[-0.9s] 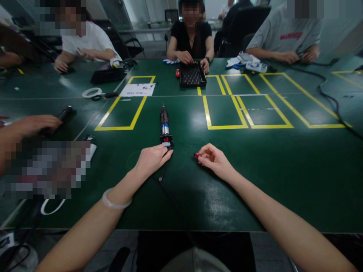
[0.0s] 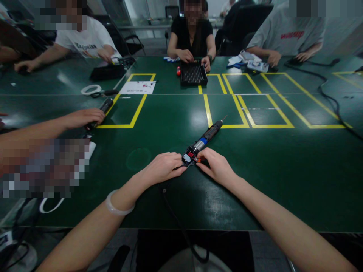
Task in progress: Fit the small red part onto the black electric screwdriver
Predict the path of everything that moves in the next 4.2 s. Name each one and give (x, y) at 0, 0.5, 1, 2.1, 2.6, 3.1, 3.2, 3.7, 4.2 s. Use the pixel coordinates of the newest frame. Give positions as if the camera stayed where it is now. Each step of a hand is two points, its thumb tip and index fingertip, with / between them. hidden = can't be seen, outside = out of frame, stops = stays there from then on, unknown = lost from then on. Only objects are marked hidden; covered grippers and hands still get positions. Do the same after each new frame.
black electric screwdriver: (199, 146) (199, 146) (198, 146) (173, 131) (137, 120) stops
small red part: (197, 159) (195, 159) (192, 157) (166, 141) (134, 129) (134, 128) (131, 127) (180, 141) (190, 155)
left hand: (186, 168)/(177, 171) (185, 168)/(178, 170) (190, 163)/(174, 163) (169, 144)/(151, 150) (137, 132)/(120, 142) (136, 130)/(132, 129) (134, 128)/(132, 129) (180, 138)/(180, 137) (190, 159)/(192, 157)
right hand: (199, 163)/(198, 161) (197, 163)/(195, 162) (195, 160)/(192, 162) (196, 167)/(189, 162) (196, 168)/(188, 161) (195, 168)/(189, 163) (195, 168)/(189, 163) (197, 165)/(190, 160) (196, 160)/(196, 155)

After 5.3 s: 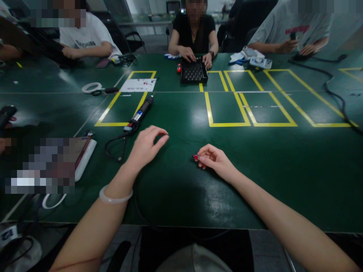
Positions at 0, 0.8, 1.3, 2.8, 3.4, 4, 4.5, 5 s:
black electric screwdriver: (137, 117) (147, 119) (167, 125) (200, 142) (199, 141) (192, 135) (147, 120) (132, 115)
small red part: (195, 158) (196, 157) (197, 154) (195, 154) (192, 152) (181, 145) (142, 128) (129, 124)
left hand: (168, 137)/(167, 136) (152, 133)/(146, 141) (170, 144)/(163, 149) (185, 165)/(177, 164) (193, 159)/(175, 160) (182, 148)/(166, 151) (145, 131)/(130, 139) (134, 126)/(124, 123)
right hand: (198, 158)/(199, 156) (198, 159)/(199, 154) (199, 158)/(201, 156) (196, 158)/(194, 158) (197, 158)/(191, 155) (197, 164)/(190, 160) (197, 164)/(193, 164) (197, 164)/(193, 164)

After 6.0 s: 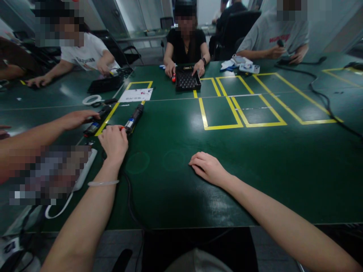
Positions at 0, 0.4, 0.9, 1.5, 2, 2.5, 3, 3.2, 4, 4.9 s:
black electric screwdriver: (130, 124) (130, 124) (130, 124) (130, 124) (130, 124) (134, 125) (151, 128) (168, 132) (194, 144) (191, 144)
small red part: (123, 128) (171, 139) (187, 153) (190, 158) (194, 156) (194, 156) (195, 154) (193, 155) (193, 160) (186, 157)
left hand: (125, 131)/(123, 129) (170, 136)/(174, 135) (185, 157)/(187, 154) (188, 161)/(188, 159) (141, 131)/(140, 130) (138, 140)/(129, 147) (161, 145)/(153, 150) (172, 153)/(164, 156) (186, 170)/(179, 167) (188, 161)/(168, 166)
right hand: (193, 166)/(189, 167) (195, 163)/(190, 164) (191, 159)/(190, 156) (191, 163)/(190, 156) (197, 152)/(197, 155) (195, 159)/(198, 155) (196, 157)/(199, 154) (195, 160)/(197, 157) (195, 163)/(194, 162) (192, 168)/(183, 157)

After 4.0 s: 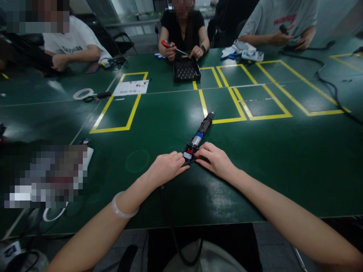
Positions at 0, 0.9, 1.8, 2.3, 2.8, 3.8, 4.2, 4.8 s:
black electric screwdriver: (196, 141) (193, 140) (157, 126) (129, 120) (130, 120) stops
small red part: (195, 156) (188, 153) (151, 136) (125, 129) (129, 131) (189, 155) (191, 159) (192, 159)
left hand: (189, 167)/(180, 164) (190, 158)/(169, 163) (154, 140)/(139, 147) (128, 132)/(113, 140) (132, 133)/(123, 130) (189, 158)/(195, 152) (191, 163)/(194, 158) (190, 162)/(189, 158)
right hand: (197, 160)/(196, 159) (194, 164)/(185, 154) (196, 164)/(188, 153) (195, 163)/(189, 154) (195, 163)/(189, 155) (195, 156)/(194, 156) (192, 163)/(194, 158) (194, 163)/(193, 159)

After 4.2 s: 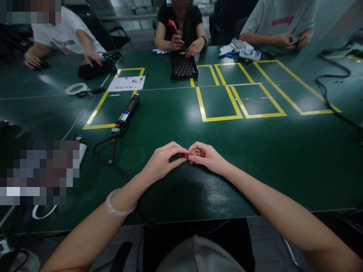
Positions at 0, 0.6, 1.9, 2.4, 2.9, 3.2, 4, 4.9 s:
black electric screwdriver: (123, 118) (123, 118) (148, 124) (186, 136) (190, 139) (188, 137) (167, 127) (119, 114)
small red part: (186, 156) (187, 155) (188, 154) (189, 152) (189, 153) (183, 151) (161, 136) (114, 125)
left hand: (186, 159)/(189, 154) (186, 159)/(185, 155) (160, 142)/(153, 148) (182, 162)/(173, 165) (182, 164)/(175, 166) (181, 159)/(166, 161) (164, 140)/(148, 146) (120, 127)/(115, 128)

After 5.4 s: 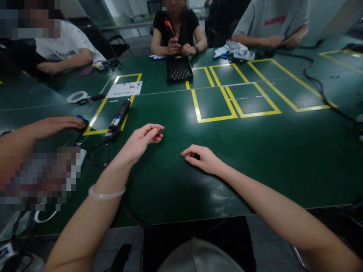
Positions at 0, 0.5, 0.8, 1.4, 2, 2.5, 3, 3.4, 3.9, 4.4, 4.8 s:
black electric screwdriver: (116, 122) (116, 122) (116, 122) (116, 122) (116, 123) (128, 123) (153, 127) (178, 136) (185, 140) (183, 138) (180, 134)
small red part: (159, 133) (181, 155) (182, 155) (183, 156) (185, 153) (188, 147) (186, 149) (185, 152) (184, 153) (180, 151) (175, 146)
left hand: (158, 129)/(162, 129) (184, 157)/(181, 156) (184, 158)/(181, 156) (183, 159)/(181, 156) (117, 139)/(107, 146) (139, 136)/(134, 144) (160, 145)/(154, 150) (174, 158)/(167, 160) (177, 165)/(170, 165) (184, 158)/(165, 158) (176, 148)/(161, 152)
right hand: (186, 158)/(181, 156) (182, 155)/(185, 153) (184, 158)/(184, 154) (184, 159)/(186, 157) (186, 156)/(188, 154) (190, 146)/(192, 148) (188, 153)/(189, 149) (189, 155)/(187, 155) (186, 157)/(184, 157) (186, 157)/(178, 152) (184, 163)/(174, 150)

